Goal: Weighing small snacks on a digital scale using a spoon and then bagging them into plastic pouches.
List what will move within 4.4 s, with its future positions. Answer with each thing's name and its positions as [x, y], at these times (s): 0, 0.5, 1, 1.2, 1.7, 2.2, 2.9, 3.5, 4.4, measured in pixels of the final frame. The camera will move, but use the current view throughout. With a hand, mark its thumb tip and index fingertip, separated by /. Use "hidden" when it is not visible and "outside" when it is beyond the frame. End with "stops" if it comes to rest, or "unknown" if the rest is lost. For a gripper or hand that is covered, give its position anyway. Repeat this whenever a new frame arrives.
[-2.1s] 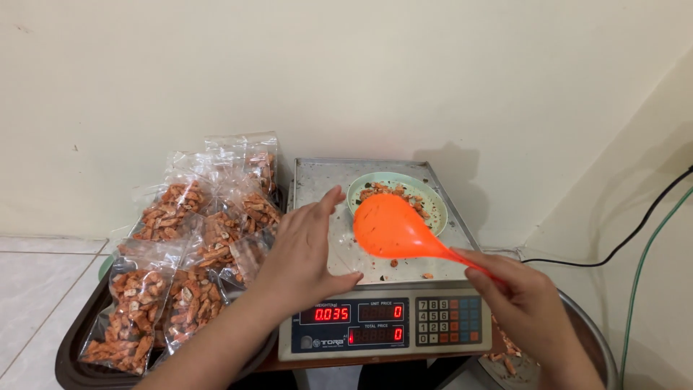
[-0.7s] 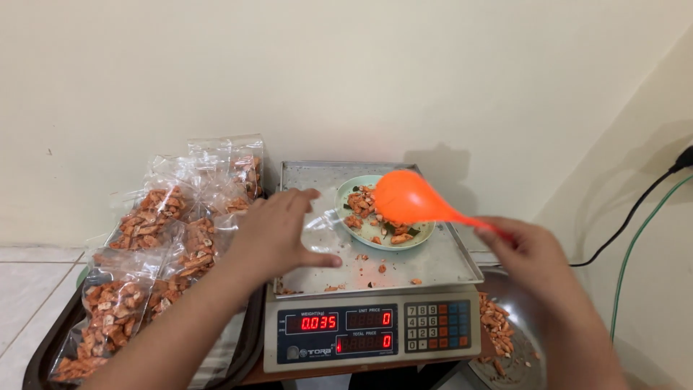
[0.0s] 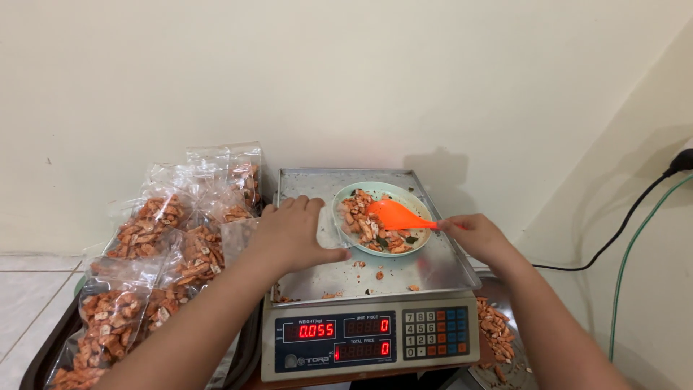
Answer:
orange plastic spoon: [397, 217] [386, 202] [391, 220] [422, 198] [398, 222] [393, 224] [393, 196] [411, 169] [383, 220]
clear plastic pouch: [290, 229] [303, 228] [302, 221] [291, 224] [294, 231] [306, 230] [327, 220] [340, 208] [297, 190]
left hand: [348, 249]/[319, 204] [364, 244]/[330, 199] [354, 235]/[316, 191] [351, 245]/[314, 200] [356, 258]/[319, 213] [371, 257]/[331, 212] [379, 235]/[339, 194] [382, 222]/[341, 178] [336, 192]/[290, 164]
right hand: [445, 224]/[442, 226] [438, 221]/[438, 220] [442, 239]/[440, 228] [461, 226]/[463, 218] [442, 233]/[441, 233] [437, 238]/[433, 239] [436, 235]/[437, 221] [448, 221]/[451, 203] [430, 238]/[430, 229]

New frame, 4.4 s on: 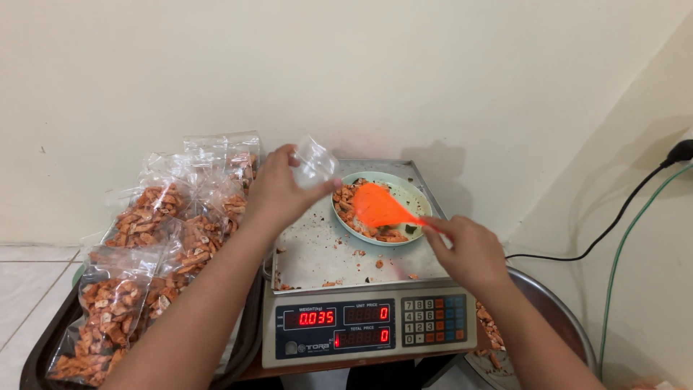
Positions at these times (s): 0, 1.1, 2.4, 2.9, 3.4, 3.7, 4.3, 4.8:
orange plastic spoon: [384, 209] [411, 188] [409, 221] [396, 221] [395, 198] [390, 193] [401, 225] [406, 205]
clear plastic pouch: [300, 179] [300, 217] [298, 235] [308, 234] [318, 223] [322, 219] [307, 235] [315, 230]
left hand: [338, 181]/[292, 154] [359, 232]/[319, 188] [359, 258]/[323, 212] [366, 259]/[331, 213] [376, 238]/[335, 200] [376, 233]/[337, 194] [367, 259]/[330, 215] [374, 249]/[336, 206]
right hand: [431, 227]/[430, 218] [459, 200]/[459, 201] [463, 233]/[458, 227] [445, 237]/[441, 233] [445, 222]/[443, 217] [442, 224]/[441, 209] [457, 236]/[451, 231] [460, 224]/[456, 223]

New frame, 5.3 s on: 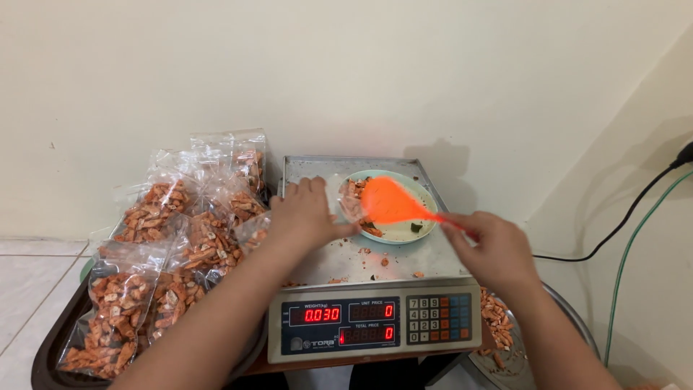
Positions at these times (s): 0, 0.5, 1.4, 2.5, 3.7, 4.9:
orange plastic spoon: [394, 204] [418, 193] [403, 196] [413, 181] [399, 201] [417, 188]
clear plastic pouch: [301, 216] [289, 226] [312, 223] [289, 217] [311, 224] [286, 180]
left hand: [360, 226]/[320, 186] [351, 242]/[313, 203] [372, 238]/[334, 199] [341, 227]/[301, 192] [368, 239]/[331, 203] [324, 159]/[293, 137]
right hand: [446, 227]/[444, 218] [454, 216]/[455, 209] [451, 218]/[449, 217] [446, 200]/[445, 194] [452, 221]/[443, 217] [469, 225]/[468, 210]

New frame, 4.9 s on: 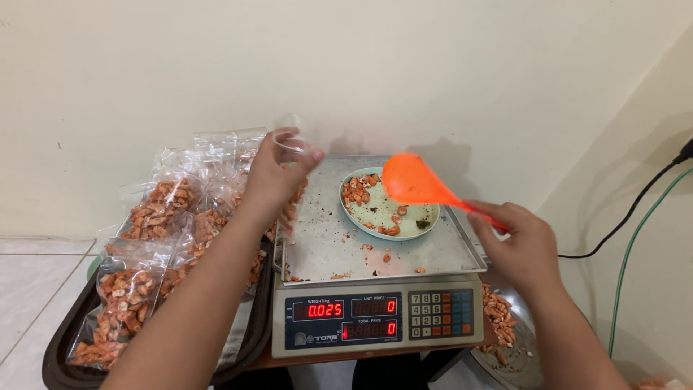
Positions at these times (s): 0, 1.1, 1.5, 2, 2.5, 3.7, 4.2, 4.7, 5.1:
orange plastic spoon: [417, 184] [388, 218] [386, 220] [382, 200] [396, 157] [437, 202] [404, 216] [390, 219] [385, 212]
clear plastic pouch: [288, 177] [297, 235] [297, 234] [303, 224] [322, 203] [294, 228] stops
left hand: [324, 156]/[294, 134] [361, 252]/[324, 216] [361, 250]/[324, 215] [362, 238]/[325, 199] [368, 203]/[329, 160] [356, 241]/[319, 200] [356, 235]/[320, 198] [353, 241]/[317, 206] [354, 246]/[318, 211]
right hand: [469, 220]/[468, 206] [435, 236]/[430, 231] [439, 233]/[431, 233] [433, 231]/[430, 221] [448, 218]/[447, 195] [490, 203]/[478, 195] [459, 217]/[453, 212] [438, 225]/[435, 223] [427, 223]/[425, 222]

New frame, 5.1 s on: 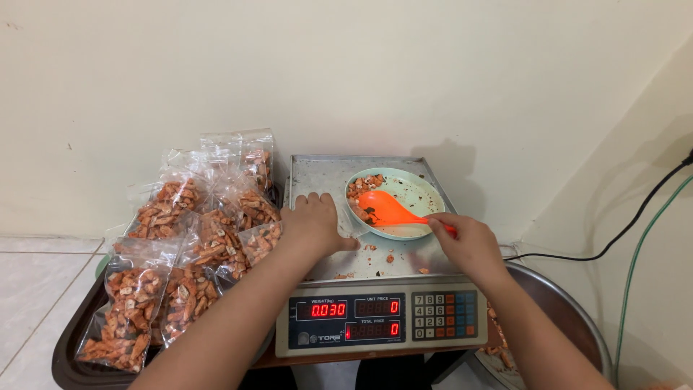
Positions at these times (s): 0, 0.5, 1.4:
orange plastic spoon: [390, 211] [386, 204] [396, 176]
left hand: [359, 244]/[323, 209] [362, 240]/[327, 206] [347, 229]/[309, 202]
right hand: [432, 222]/[429, 221] [442, 219]/[436, 214] [424, 195]/[427, 189]

